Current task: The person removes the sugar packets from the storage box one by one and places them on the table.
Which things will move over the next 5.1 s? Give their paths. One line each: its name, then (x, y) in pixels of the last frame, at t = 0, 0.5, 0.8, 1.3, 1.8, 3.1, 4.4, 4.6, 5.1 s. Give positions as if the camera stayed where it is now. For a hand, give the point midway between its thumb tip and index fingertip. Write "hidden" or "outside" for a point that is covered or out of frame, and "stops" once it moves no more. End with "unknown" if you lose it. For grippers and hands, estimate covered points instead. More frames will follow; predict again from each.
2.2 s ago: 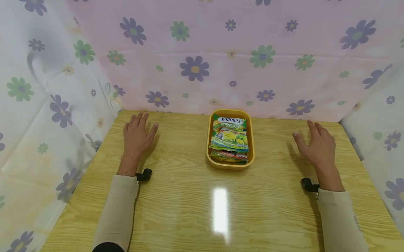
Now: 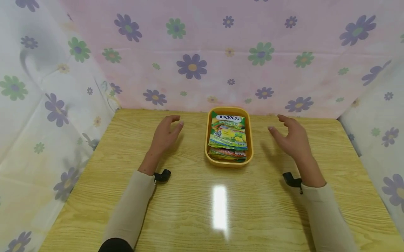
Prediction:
green Fox's candy packet: (228, 131) (228, 131) (228, 131) (228, 131) (227, 131) (226, 131) (234, 128) (237, 127) (248, 127)
left hand: (177, 120) (189, 120) (193, 120) (200, 120) (204, 120) stops
right hand: (270, 122) (260, 120) (254, 121) (243, 122) (237, 127) (235, 128) (242, 120) (245, 119) (255, 118)

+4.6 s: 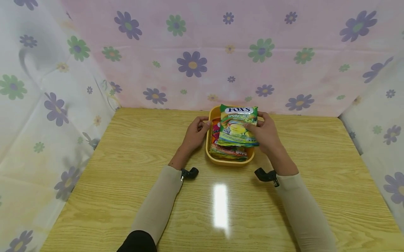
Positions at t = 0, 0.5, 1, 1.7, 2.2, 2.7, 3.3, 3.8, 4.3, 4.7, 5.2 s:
green Fox's candy packet: (238, 125) (249, 125) (259, 123) (270, 122) (274, 124) (272, 128) stops
right hand: (246, 117) (256, 116) (266, 114) (278, 113) (280, 115) (277, 121) (275, 123) (280, 121) (277, 116) (267, 115) (255, 118)

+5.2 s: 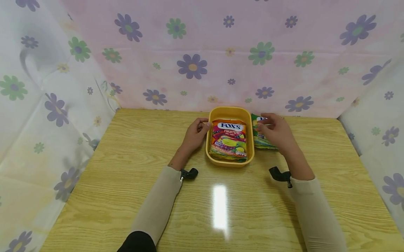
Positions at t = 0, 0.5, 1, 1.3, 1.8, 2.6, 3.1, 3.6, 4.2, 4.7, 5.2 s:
red Fox's Fruits candy packet: (229, 139) (229, 139) (229, 139) (228, 140) (227, 139) (227, 137) (227, 136) (230, 132) (241, 129) (246, 125) (251, 123)
right hand: (255, 119) (244, 124) (234, 127) (227, 131) (231, 128) (229, 126) (229, 130) (232, 125) (244, 122) (252, 118) (258, 116)

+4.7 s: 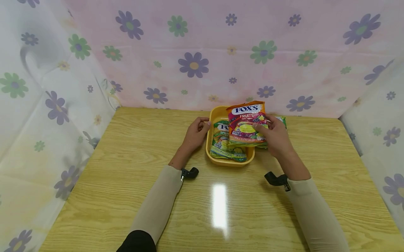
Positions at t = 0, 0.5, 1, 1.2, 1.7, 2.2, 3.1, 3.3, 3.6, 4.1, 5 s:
red Fox's Fruits candy packet: (247, 125) (253, 122) (263, 124) (271, 124) (284, 124) (293, 124) (309, 127) (310, 129) (310, 132) stops
right hand: (253, 117) (260, 116) (272, 117) (280, 117) (293, 118) (301, 118) (318, 122) (319, 124) (318, 127) (320, 129) (315, 120)

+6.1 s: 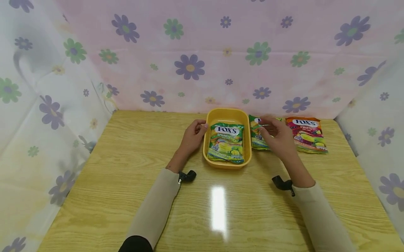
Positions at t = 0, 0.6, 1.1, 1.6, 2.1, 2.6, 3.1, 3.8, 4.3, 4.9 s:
green Fox's candy packet: (226, 143) (226, 143) (226, 143) (226, 143) (225, 142) (226, 140) (226, 140) (225, 138) (228, 135) (234, 135)
right hand: (256, 123) (241, 125) (236, 128) (230, 128) (230, 129) (231, 129) (233, 129) (231, 128) (234, 127) (242, 127)

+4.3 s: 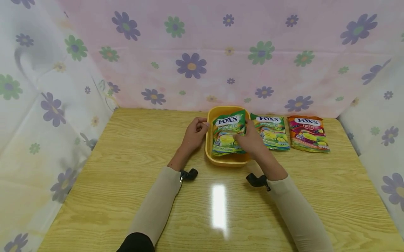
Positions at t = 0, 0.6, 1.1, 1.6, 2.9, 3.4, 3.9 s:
green Fox's candy packet: (229, 134) (236, 134) (244, 135) (255, 141) (283, 164) (276, 173) (274, 175)
right hand: (236, 126) (244, 126) (251, 129) (262, 135) (288, 156) (279, 165) (280, 169)

